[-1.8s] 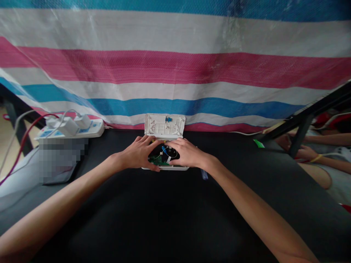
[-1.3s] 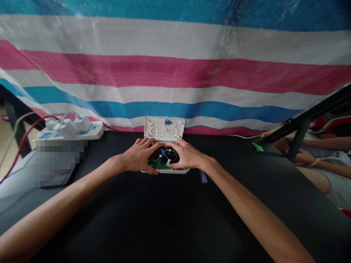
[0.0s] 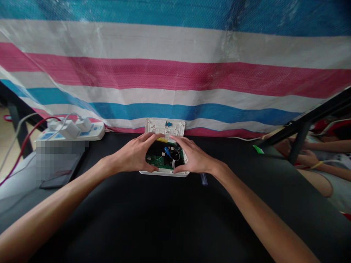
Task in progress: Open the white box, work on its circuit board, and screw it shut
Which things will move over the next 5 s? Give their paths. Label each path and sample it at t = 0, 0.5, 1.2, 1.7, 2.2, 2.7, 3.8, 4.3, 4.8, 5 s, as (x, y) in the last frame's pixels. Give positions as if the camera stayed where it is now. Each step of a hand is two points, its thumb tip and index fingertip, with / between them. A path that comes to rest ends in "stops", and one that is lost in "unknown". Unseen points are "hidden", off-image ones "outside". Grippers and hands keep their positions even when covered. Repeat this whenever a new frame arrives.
green circuit board: (165, 157) (166, 151) (181, 143) (166, 152) (163, 158) (163, 159) stops
white plastic box base: (165, 167) (162, 164) (164, 160) (163, 167) (163, 167) (164, 169) stops
left hand: (155, 168)/(164, 136) (149, 134)/(152, 125) (146, 163)/(153, 145) (150, 133)/(151, 130) (154, 168)/(161, 144) (153, 169)/(156, 148) (155, 168)/(154, 152) (149, 179)/(163, 145) stops
right hand: (172, 173)/(168, 137) (175, 170)/(173, 134) (188, 164)/(178, 133) (174, 171)/(165, 141) (172, 173)/(165, 142) (169, 167)/(164, 145) (171, 170)/(166, 147) (173, 170)/(173, 151) stops

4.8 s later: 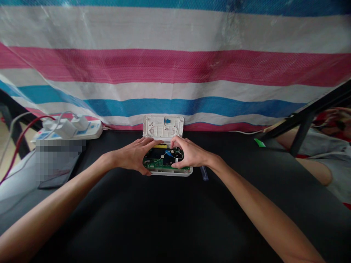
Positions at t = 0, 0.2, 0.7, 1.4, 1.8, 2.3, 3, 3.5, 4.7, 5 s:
right hand: (173, 167)/(172, 148) (172, 166)/(171, 147) (172, 165)/(169, 146) (169, 170)/(165, 147) (170, 171)/(166, 149) (171, 171)/(170, 150) (170, 169)/(168, 149) (170, 170)/(165, 149) (170, 171)/(168, 148) (174, 153)/(173, 140)

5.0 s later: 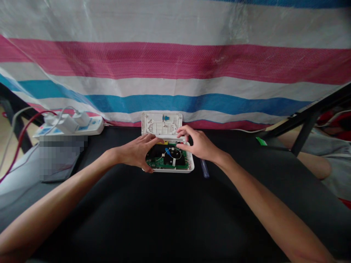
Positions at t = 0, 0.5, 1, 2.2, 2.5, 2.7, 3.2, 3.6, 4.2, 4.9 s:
left hand: (151, 172)/(164, 143) (151, 172)/(164, 143) (151, 172)/(165, 144) (150, 164)/(158, 123) (146, 173)/(157, 136) (148, 173)/(157, 132) (154, 179)/(165, 135) (154, 176)/(168, 140) (153, 175)/(167, 141) (153, 173)/(168, 143)
right hand: (176, 150)/(175, 137) (173, 163)/(167, 146) (174, 165)/(167, 148) (180, 162)/(184, 144) (181, 165)/(185, 147) (182, 165)/(182, 148) (179, 165)/(175, 148) (178, 165)/(175, 148) (176, 164)/(175, 146) (175, 164)/(173, 146)

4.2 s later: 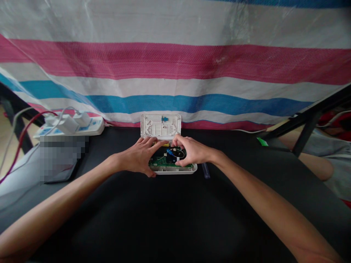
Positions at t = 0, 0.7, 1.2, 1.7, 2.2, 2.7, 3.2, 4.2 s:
right hand: (177, 165)/(176, 147) (176, 164)/(174, 147) (176, 164)/(174, 147) (174, 165)/(172, 147) (175, 165)/(174, 147) (174, 165)/(174, 147) (173, 164)/(173, 147) (179, 150)/(174, 139)

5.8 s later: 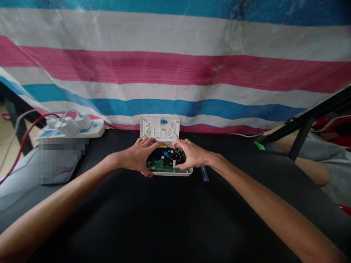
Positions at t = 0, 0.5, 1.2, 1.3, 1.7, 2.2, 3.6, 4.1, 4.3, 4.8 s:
left hand: (150, 176)/(165, 145) (150, 176)/(165, 145) (150, 176)/(164, 143) (151, 177)/(164, 142) (148, 176)/(159, 141) (148, 174)/(158, 141) (147, 174)/(156, 144) (149, 173)/(158, 138) stops
right hand: (178, 167)/(174, 150) (177, 167)/(174, 150) (175, 166)/(169, 150) (174, 162)/(169, 146) (178, 149)/(172, 139) (164, 168)/(158, 148) (164, 166)/(164, 150) (167, 164)/(169, 146) stops

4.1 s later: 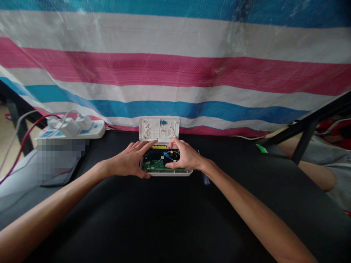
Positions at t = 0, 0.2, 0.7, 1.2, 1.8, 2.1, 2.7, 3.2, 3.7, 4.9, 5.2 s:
green circuit board: (163, 160) (163, 160) (163, 160) (165, 156) (172, 145) (174, 146) (179, 142) (162, 155) (162, 155) (163, 164) (163, 163)
left hand: (149, 176)/(158, 140) (149, 175)/(158, 140) (148, 176)/(158, 143) (157, 171)/(158, 138) (178, 158)/(171, 129) (178, 162)/(171, 123) (152, 168)/(156, 140) (156, 144)/(150, 147) (151, 146)/(150, 146) (150, 180)/(162, 142) (150, 179)/(162, 141)
right hand: (167, 166)/(170, 148) (167, 167)/(171, 149) (168, 167)/(171, 150) (170, 166)/(178, 146) (175, 173)/(171, 130) (178, 175)/(173, 132) (181, 170)/(177, 132) (170, 171)/(167, 137) (168, 168)/(163, 142) (170, 173)/(165, 150) (168, 172)/(164, 150)

